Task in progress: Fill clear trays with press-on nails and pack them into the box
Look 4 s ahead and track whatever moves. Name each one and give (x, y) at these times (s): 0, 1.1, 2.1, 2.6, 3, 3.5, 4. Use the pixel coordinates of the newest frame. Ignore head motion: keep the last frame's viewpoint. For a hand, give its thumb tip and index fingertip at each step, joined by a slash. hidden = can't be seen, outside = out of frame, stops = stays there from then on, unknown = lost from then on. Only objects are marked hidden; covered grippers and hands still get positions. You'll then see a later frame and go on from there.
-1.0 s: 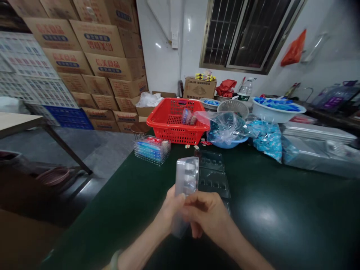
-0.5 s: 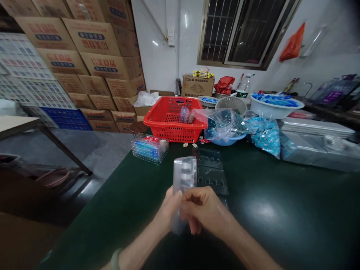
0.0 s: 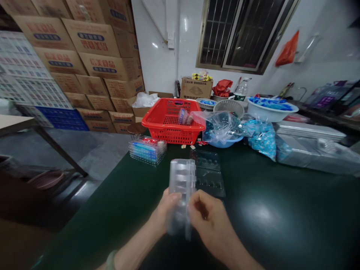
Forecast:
stack of empty clear trays: (179, 194) (112, 222) stops
clear plastic tray: hidden hidden hidden hidden hidden (230, 173) (235, 164)
clear plastic tray: (191, 197) (179, 199) (182, 211) (183, 211) (185, 212) (159, 197) (175, 195)
left hand: (180, 193)/(182, 189) (166, 205)/(154, 175) (162, 190)/(188, 182) (166, 189)/(187, 182) (169, 192)/(190, 184) (160, 183)/(164, 169) (175, 186)/(177, 171)
right hand: (190, 207)/(193, 216) (189, 213)/(195, 224) (171, 225)/(176, 245) (174, 221)/(177, 241) (175, 230)/(179, 238) (247, 192)/(247, 198) (238, 173)/(240, 173)

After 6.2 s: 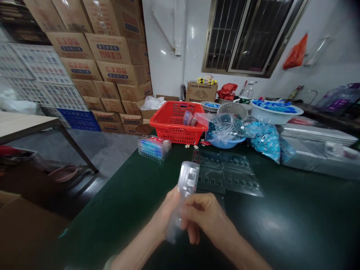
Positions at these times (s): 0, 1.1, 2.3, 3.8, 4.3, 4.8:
stack of empty clear trays: (183, 197) (178, 186) (217, 208) (209, 186) (212, 192) (211, 193)
clear plastic tray: hidden (258, 216) (258, 208) stops
left hand: (182, 187)/(194, 196) (174, 185)/(182, 177) (216, 202)/(227, 203) (203, 178)/(208, 180) (208, 185)/(220, 187) (215, 190)/(208, 174)
right hand: (181, 207)/(184, 223) (285, 243)/(273, 248) (213, 222)/(213, 232) (266, 169)/(264, 167) (209, 202)/(211, 207) (209, 197)/(210, 207)

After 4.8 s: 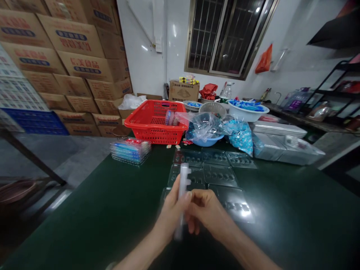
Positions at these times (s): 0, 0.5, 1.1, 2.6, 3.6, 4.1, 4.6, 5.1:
stack of empty clear trays: (183, 197) (175, 187) (182, 192) (177, 204) (177, 204) (115, 202) (93, 225) (93, 225)
clear plastic tray: hidden (247, 174) (252, 179) stops
clear plastic tray: hidden hidden hidden hidden (189, 211) (197, 211) (178, 231) (182, 236)
left hand: (190, 191)/(186, 176) (173, 179)/(176, 178) (181, 182)/(184, 181) (173, 190)/(196, 203) (183, 195)/(191, 200) (128, 203)/(119, 183) (181, 202)/(192, 197) (175, 203)/(202, 235)
right hand: (183, 200)/(185, 210) (267, 192)/(264, 193) (272, 190)/(262, 183) (182, 205)/(184, 219) (186, 205)/(190, 214) (203, 203)/(206, 213) (181, 218)/(182, 235) (183, 218)/(184, 241)

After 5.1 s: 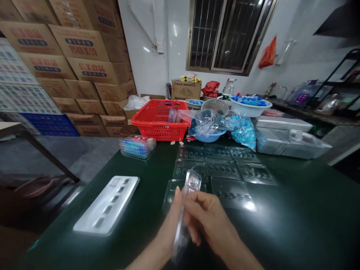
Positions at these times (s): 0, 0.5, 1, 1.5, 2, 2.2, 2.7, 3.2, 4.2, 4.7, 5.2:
stack of empty clear trays: (109, 203) (109, 203) (109, 203) (109, 203) (109, 203) (109, 203) (109, 203) (109, 203) (100, 196) (90, 203) (69, 197)
clear plastic tray: hidden hidden hidden (285, 188) (273, 197) (261, 192) stops
clear plastic tray: (186, 214) (185, 212) (185, 207) (173, 185) (185, 188) (185, 193) (166, 195) (160, 166) (165, 153) (164, 151) (161, 153)
stack of filled nail trays: (138, 147) (138, 147) (138, 147) (138, 147) (138, 147) (138, 147) (138, 147) (134, 147) (129, 148) stops
left hand: (179, 187)/(204, 215) (177, 186)/(205, 209) (190, 190)/(196, 182) (175, 174)/(174, 164) (185, 178)/(185, 167) (176, 175)/(190, 170) (170, 188)/(166, 171) (147, 159)/(147, 140) (128, 192)/(120, 175) (114, 207)/(117, 179) (131, 201)/(134, 172)
right hand: (186, 199)/(187, 218) (183, 196)/(187, 214) (182, 207)/(186, 215) (288, 214)/(288, 220) (306, 221)/(291, 219) (284, 209)/(275, 199) (164, 225)/(165, 226) (173, 184)/(171, 190) (165, 163)/(167, 159) (164, 161)/(166, 158) (126, 191)/(129, 200)

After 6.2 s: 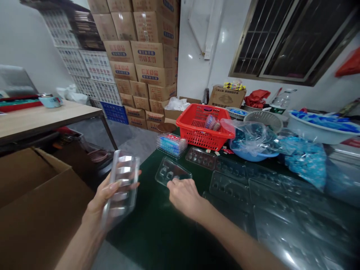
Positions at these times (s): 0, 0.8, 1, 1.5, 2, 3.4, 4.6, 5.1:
stack of empty clear trays: (121, 187) (169, 196) (171, 197) (170, 199) (166, 199) (218, 223) (257, 202) hidden
clear plastic tray: (173, 174) (194, 174) stops
left hand: (121, 181)/(125, 165) (170, 185)/(176, 177) (171, 186)/(179, 180) (172, 187)/(179, 183) (173, 191)/(171, 175) (209, 201)/(214, 199) (241, 191)/(227, 179) unknown
right hand: (176, 189)/(173, 190) (165, 204)/(170, 215) (169, 201)/(170, 212) (169, 203)/(171, 215) (169, 201)/(174, 211) (208, 226)/(210, 243) outside outside

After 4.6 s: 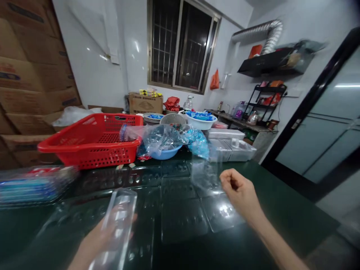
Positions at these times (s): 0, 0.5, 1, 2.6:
stack of empty clear trays: (114, 231) hidden hidden (156, 255)
clear plastic tray: (206, 174) (225, 170) stops
right hand: (220, 180)/(219, 184) (228, 181)/(228, 178) (218, 178)/(215, 176) (154, 263)/outside

